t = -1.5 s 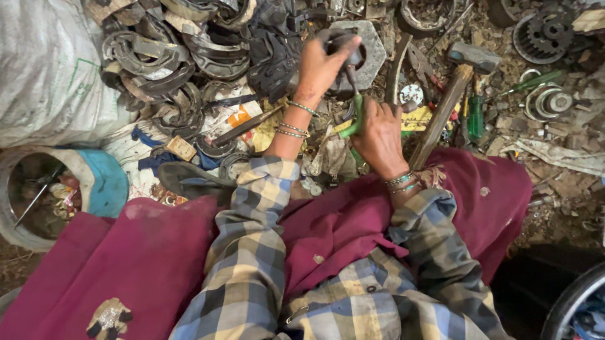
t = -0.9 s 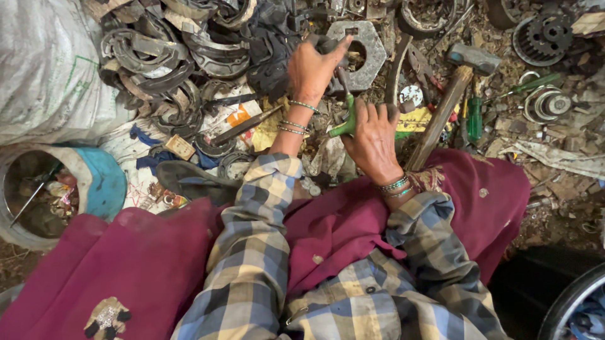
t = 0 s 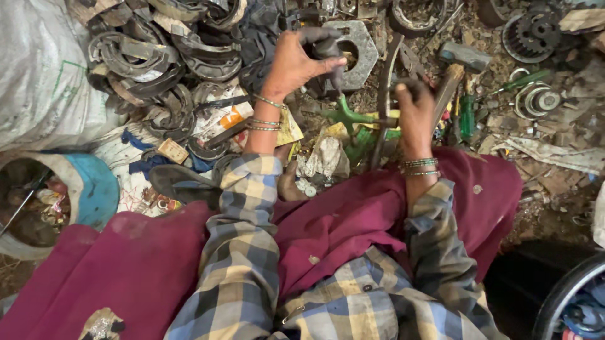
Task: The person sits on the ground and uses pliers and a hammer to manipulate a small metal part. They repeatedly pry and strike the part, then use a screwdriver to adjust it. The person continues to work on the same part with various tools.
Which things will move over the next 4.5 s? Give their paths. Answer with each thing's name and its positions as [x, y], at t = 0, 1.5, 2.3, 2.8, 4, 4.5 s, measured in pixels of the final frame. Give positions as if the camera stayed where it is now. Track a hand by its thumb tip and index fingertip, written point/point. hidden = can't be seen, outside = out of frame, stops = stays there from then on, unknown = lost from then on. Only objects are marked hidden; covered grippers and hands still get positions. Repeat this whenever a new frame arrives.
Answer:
dark cylindrical metal part with bracket: [327, 51] [321, 38] [313, 27] [303, 22] [306, 23] [315, 34]
green cross socket wrench: [347, 116] [346, 118] [342, 115] [346, 108] [351, 100] [350, 125]
left hand: [344, 62]/[337, 36] [329, 41]/[321, 13] [311, 21]/[305, 7] [303, 14]/[297, 4] [303, 16]/[297, 6] [299, 28]/[299, 9]
right hand: [400, 84]/[396, 80] [358, 115]/[349, 115] [358, 119]/[341, 125] [372, 95]/[353, 102] [345, 113]/[358, 88] [365, 127]/[345, 139]

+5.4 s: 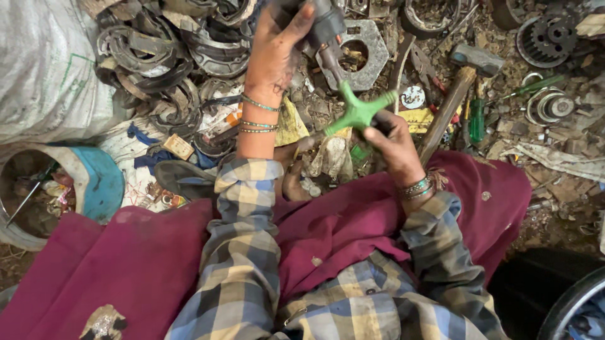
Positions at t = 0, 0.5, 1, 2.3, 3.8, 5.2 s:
dark cylindrical metal part with bracket: [321, 21] [346, 58] [345, 57] [339, 57] [307, 72] [333, 55]
green cross socket wrench: [358, 112] [377, 140] [353, 133] [353, 130] [341, 140] [361, 135]
left hand: [310, 12]/[315, 0] [354, 39]/[368, 27] [361, 35]/[363, 23] [355, 20]/[359, 19] [293, 29]/[315, 27] [344, 23]/[346, 17]
right hand: [366, 127]/[358, 114] [384, 141]/[354, 124] [341, 137]/[348, 121] [344, 128]/[353, 114] [330, 148]/[317, 133] [346, 141]/[343, 127]

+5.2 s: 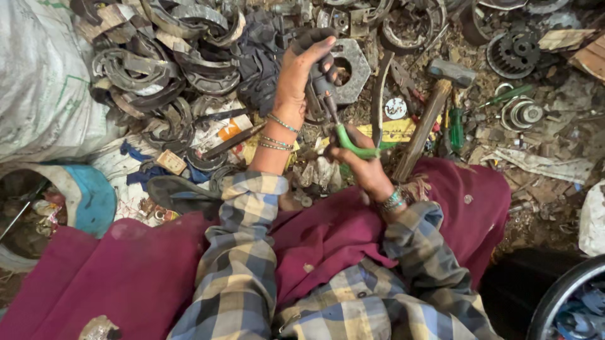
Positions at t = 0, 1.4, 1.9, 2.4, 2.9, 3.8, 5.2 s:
green cross socket wrench: [350, 145] [342, 138] [355, 148] [360, 150] [341, 137] stops
left hand: [329, 42]/[330, 37] [343, 38]/[342, 45] [339, 48]/[343, 39] [321, 44]/[332, 42] [328, 37]/[330, 40] [338, 44]/[338, 47] [328, 44]/[328, 42]
right hand: [336, 152]/[332, 139] [333, 146]/[338, 129] [342, 155]/[336, 143] [350, 154]/[340, 139] [334, 142]/[341, 127] [335, 143]/[342, 124] [339, 146]/[341, 132]

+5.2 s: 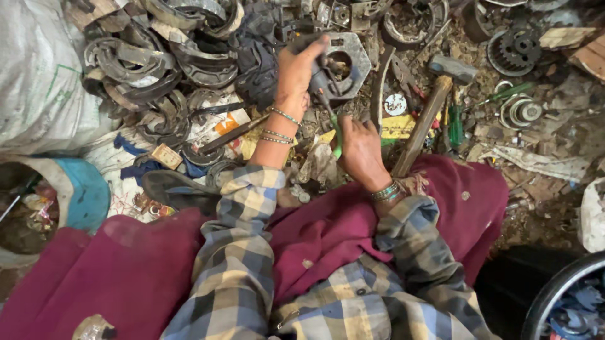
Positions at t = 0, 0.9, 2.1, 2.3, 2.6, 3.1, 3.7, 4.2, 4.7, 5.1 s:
dark cylindrical metal part with bracket: [315, 68] [319, 62] [298, 48] [290, 51] [276, 49] [277, 45] [265, 40] [280, 41] [245, 35] [262, 37]
green cross socket wrench: [338, 135] [341, 131] [343, 114] [337, 110] [329, 114] [334, 105] [329, 107] [336, 129] [386, 102] [386, 94]
left hand: [327, 37]/[328, 36] [330, 35]/[330, 41] [303, 14]/[306, 18] [290, 15]/[293, 17] [269, 12]/[275, 14] [274, 7]/[280, 8] [246, 3]/[259, 14] [263, 5]/[276, 10] [211, 7]/[236, 6] [225, 1]/[254, 14]
right hand: [337, 142]/[339, 128] [341, 137]/[347, 114] [349, 129]/[341, 99] [346, 132]/[354, 92] [352, 130]/[343, 144] [353, 124]/[350, 119] [346, 125]/[359, 121] [344, 140]/[355, 131] [372, 114]/[383, 103] [375, 112]/[391, 104]

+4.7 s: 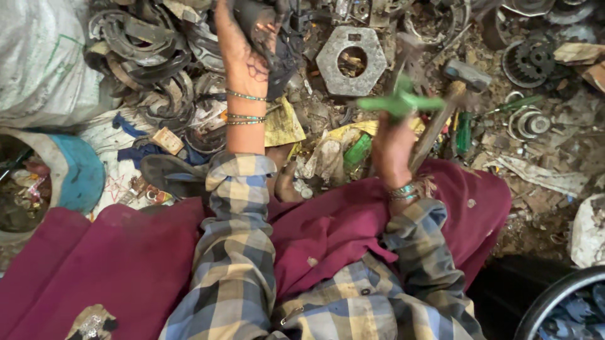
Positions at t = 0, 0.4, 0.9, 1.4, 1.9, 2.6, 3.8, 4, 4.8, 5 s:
dark cylindrical metal part with bracket: [257, 21] [275, 24] [299, 28] [354, 64] [366, 85] [374, 92] [328, 56] [323, 47] [366, 61] [369, 63]
green cross socket wrench: [401, 103] [402, 94] [339, 127] [345, 140] stops
round silver stepped metal part: [529, 124] [529, 124] [529, 124] [529, 124] [529, 124] [529, 124] [529, 124] [529, 124] [533, 112] [557, 114]
left hand: outside outside outside/[293, 5] [345, 23]/[361, 41] [361, 45]/[372, 68] [371, 53]/[377, 73] [317, 16]/[327, 31] [311, 12]/[322, 25] [359, 29]/[366, 37] [372, 32]/[374, 49]
right hand: [379, 114]/[390, 103] [382, 112]/[398, 105] [355, 136]/[358, 128] [380, 105]/[385, 96] [385, 106]/[400, 93] [383, 113]/[391, 108] [532, 123]/[558, 119] [516, 132]/[547, 134] [509, 108]/[594, 105] [534, 105]/outside

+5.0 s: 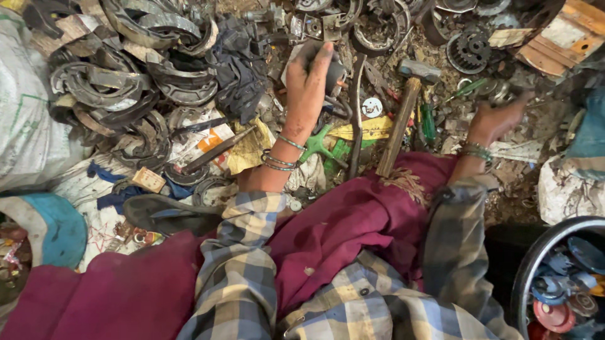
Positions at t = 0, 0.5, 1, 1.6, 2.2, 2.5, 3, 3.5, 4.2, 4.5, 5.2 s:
dark cylindrical metal part with bracket: [331, 74] [349, 90] [351, 91] [353, 92] [335, 87] [341, 83] [351, 59] [365, 94] [360, 102] [370, 106] [377, 108]
round silver stepped metal part: [503, 93] [397, 99] [399, 99] [385, 103] [489, 107] [472, 122] stops
left hand: [328, 46]/[332, 60] [354, 65]/[341, 81] [356, 66]/[347, 83] [349, 64]/[354, 80] [334, 69]/[337, 47] [335, 52]/[349, 48] [354, 37]/[356, 49] [369, 79]/[371, 84] [360, 72]/[342, 98] [374, 99]/[370, 93] [384, 135]/[381, 96]
right hand: [483, 87]/[549, 74] [379, 128]/[414, 127] [385, 127]/[421, 128] [379, 130]/[408, 131] [479, 98]/[498, 96] [478, 89]/[486, 88] [378, 114]/[377, 95] [398, 113]/[384, 114] [388, 110]/[375, 97] [397, 109]/[384, 100] [395, 115]/[382, 110]

